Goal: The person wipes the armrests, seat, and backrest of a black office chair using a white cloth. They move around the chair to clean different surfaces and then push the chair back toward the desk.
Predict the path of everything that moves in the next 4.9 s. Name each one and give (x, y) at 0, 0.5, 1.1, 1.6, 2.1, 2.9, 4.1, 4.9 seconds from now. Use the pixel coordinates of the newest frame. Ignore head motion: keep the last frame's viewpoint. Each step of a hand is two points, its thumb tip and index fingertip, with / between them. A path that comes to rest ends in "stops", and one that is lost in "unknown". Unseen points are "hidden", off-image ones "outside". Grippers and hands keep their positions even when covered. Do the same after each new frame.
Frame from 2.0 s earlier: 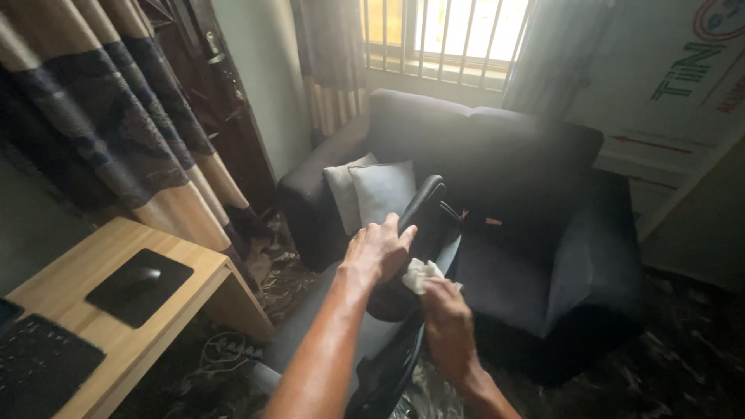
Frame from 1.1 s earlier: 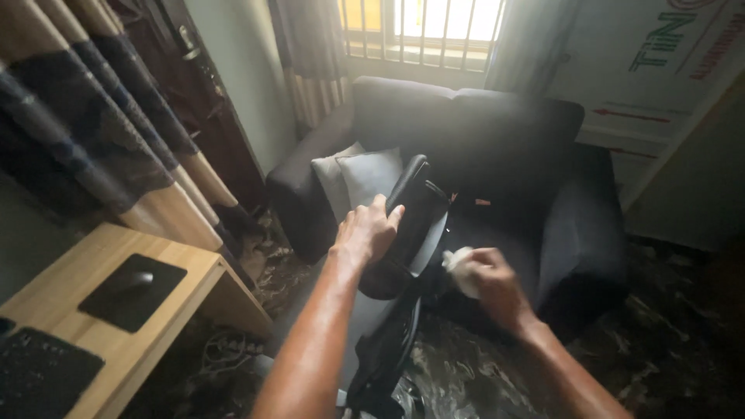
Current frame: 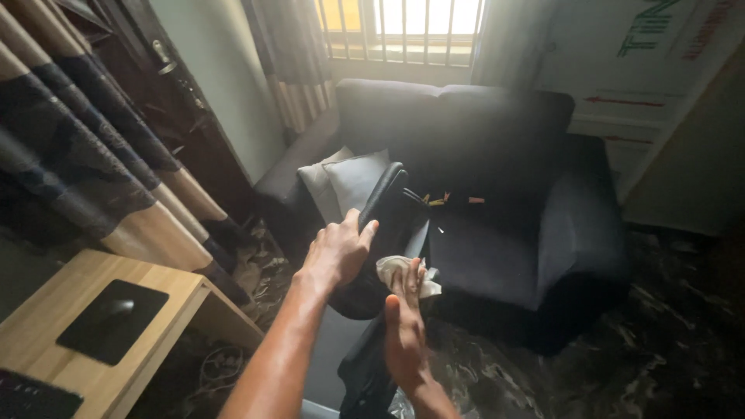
black office chair: (367, 343) (367, 335) (368, 330) (371, 324) (375, 325) (367, 336) (328, 349) (313, 348)
white cloth: (406, 275) (428, 254) (429, 263) (425, 279) (436, 252) (400, 245) (350, 314) (352, 300)
right hand: (396, 298)/(394, 266) (441, 232)/(425, 267) (442, 243)/(431, 263) (430, 293)/(430, 289) (440, 259)/(435, 256) (404, 278)/(399, 258) (373, 274)/(381, 261) (350, 299)/(349, 294)

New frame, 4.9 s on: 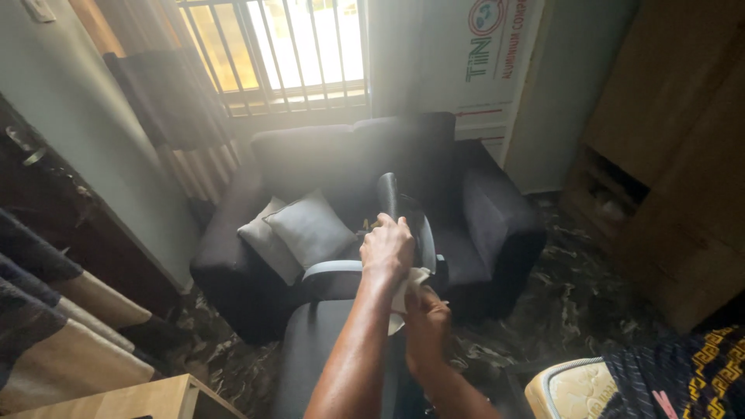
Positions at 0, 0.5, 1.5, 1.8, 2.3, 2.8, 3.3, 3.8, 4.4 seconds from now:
black office chair: (393, 349) (399, 345) (399, 349) (402, 336) (408, 329) (434, 304) (447, 287) stops
white cloth: (407, 293) (414, 293) (416, 295) (453, 286) (441, 265) (435, 209) (439, 185) (434, 226) (423, 197)
left hand: (402, 216)/(387, 227) (403, 219)/(386, 225) (406, 219)/(381, 213) (409, 219)/(384, 213) (413, 220)/(389, 215) (417, 214)/(400, 208) (418, 203)/(398, 224) stops
right hand: (406, 292)/(401, 290) (407, 302)/(401, 295) (413, 313)/(409, 300) (456, 322)/(438, 307) (453, 290)/(443, 276) (437, 230)/(431, 222) (449, 184)/(441, 180) (435, 239)/(439, 244) (424, 207)/(417, 200)

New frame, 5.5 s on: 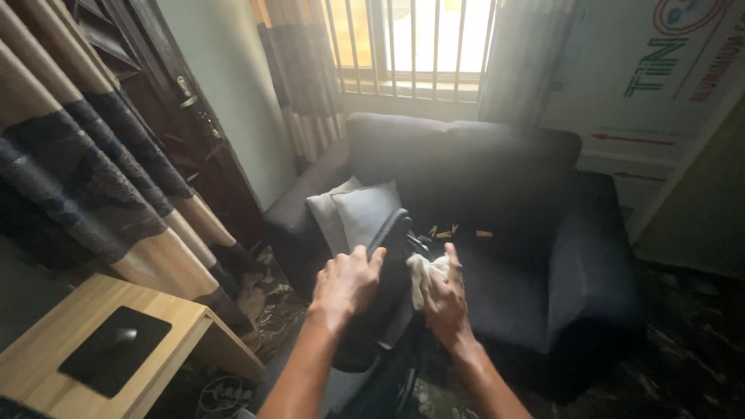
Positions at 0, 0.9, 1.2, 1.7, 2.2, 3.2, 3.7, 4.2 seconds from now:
black office chair: (372, 361) (352, 373) (336, 382) (326, 388) (334, 383) (330, 384) (333, 378) (341, 380)
white cloth: (426, 275) (383, 340) (366, 351) (351, 369) (392, 343) (375, 359) (404, 302) (430, 284)
left hand: (378, 249)/(361, 263) (375, 251)/(359, 263) (373, 252)/(359, 265) (372, 261)/(358, 270) (374, 262)/(360, 270) (370, 261)/(357, 272) (372, 261)/(359, 271) (366, 258)/(368, 251)
right hand: (422, 279)/(419, 262) (386, 346)/(382, 323) (356, 357)/(360, 347) (356, 376)/(356, 358) (406, 337)/(394, 313) (378, 374)/(369, 352) (405, 323)/(393, 308) (456, 250)/(465, 256)

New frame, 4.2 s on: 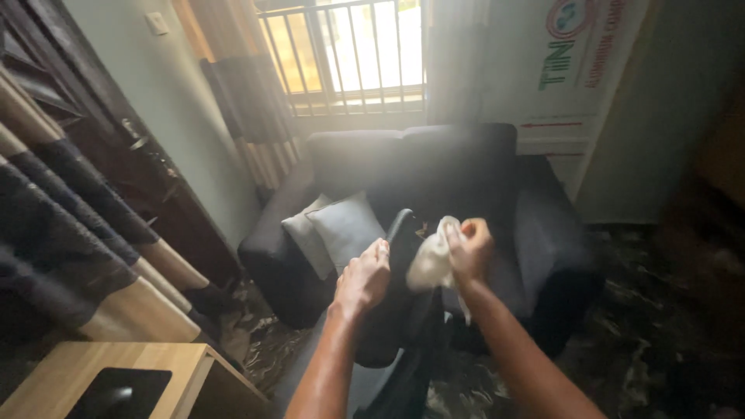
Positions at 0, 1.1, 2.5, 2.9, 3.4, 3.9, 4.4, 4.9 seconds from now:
black office chair: (382, 355) (381, 348) (363, 362) (364, 356) stops
white cloth: (434, 258) (410, 236) (391, 305) (406, 260) (417, 330) (444, 284) (443, 290) (448, 294)
left hand: (382, 240)/(378, 238) (381, 244)/(394, 240) (373, 240)/(368, 253) (373, 239)/(367, 252) (376, 241)/(368, 252) (382, 242)/(372, 256) (380, 241)/(373, 254) (386, 248)/(377, 260)
right hand: (451, 223)/(459, 227) (412, 224)/(409, 221) (393, 326)/(383, 315) (423, 272)/(409, 259) (430, 354)/(425, 339) (440, 295)/(441, 302) (440, 301)/(440, 309) (439, 303)/(443, 318)

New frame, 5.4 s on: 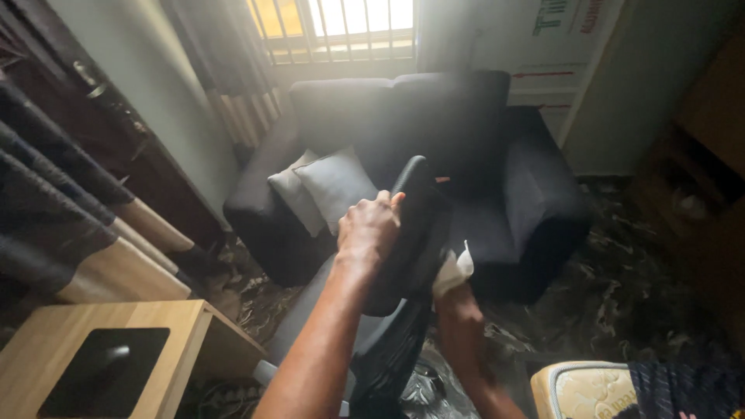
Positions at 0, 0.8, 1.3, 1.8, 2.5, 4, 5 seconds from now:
black office chair: (378, 317) (381, 320) (367, 302) (371, 290) (348, 282) (350, 302) (350, 318)
white cloth: (453, 270) (445, 264) (438, 230) (458, 224) (365, 404) (356, 348) (347, 390)
left hand: (399, 194)/(386, 208) (389, 197)/(382, 211) (295, 327)/(298, 332) (290, 335)/(288, 334) (244, 369)/(250, 369) (314, 415)/(305, 374) (314, 399)/(300, 358)
right hand: (443, 302)/(440, 283) (447, 287)/(442, 275) (442, 235)/(444, 236) (467, 233)/(468, 221) outside/(365, 413) (358, 358)/(359, 353) (354, 400)/(355, 392)

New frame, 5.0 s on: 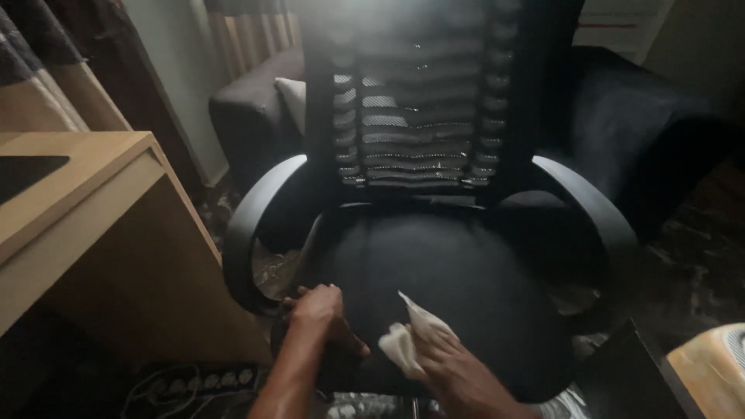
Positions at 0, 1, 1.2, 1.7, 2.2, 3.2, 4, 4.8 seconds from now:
black office chair: (419, 209) (402, 199) (395, 193) (396, 184) (415, 181) (414, 202) (412, 207) (405, 202)
white cloth: (412, 339) (445, 211) (331, 214) (391, 203) (397, 190) (391, 267) (421, 304) (479, 255)
left hand: (355, 348)/(326, 286) (354, 346)/(311, 289) (343, 341)/(297, 285) (327, 305)/(300, 290) (346, 307)/(320, 284) (348, 319)/(324, 295) (365, 343)/(326, 288) (359, 344)/(319, 293)
right hand: (429, 354)/(425, 346) (439, 201)/(444, 212) (325, 215)/(330, 213) (380, 224)/(377, 224) (380, 200)/(380, 206) (379, 295)/(372, 294) (422, 327)/(415, 316) (491, 268)/(494, 258)

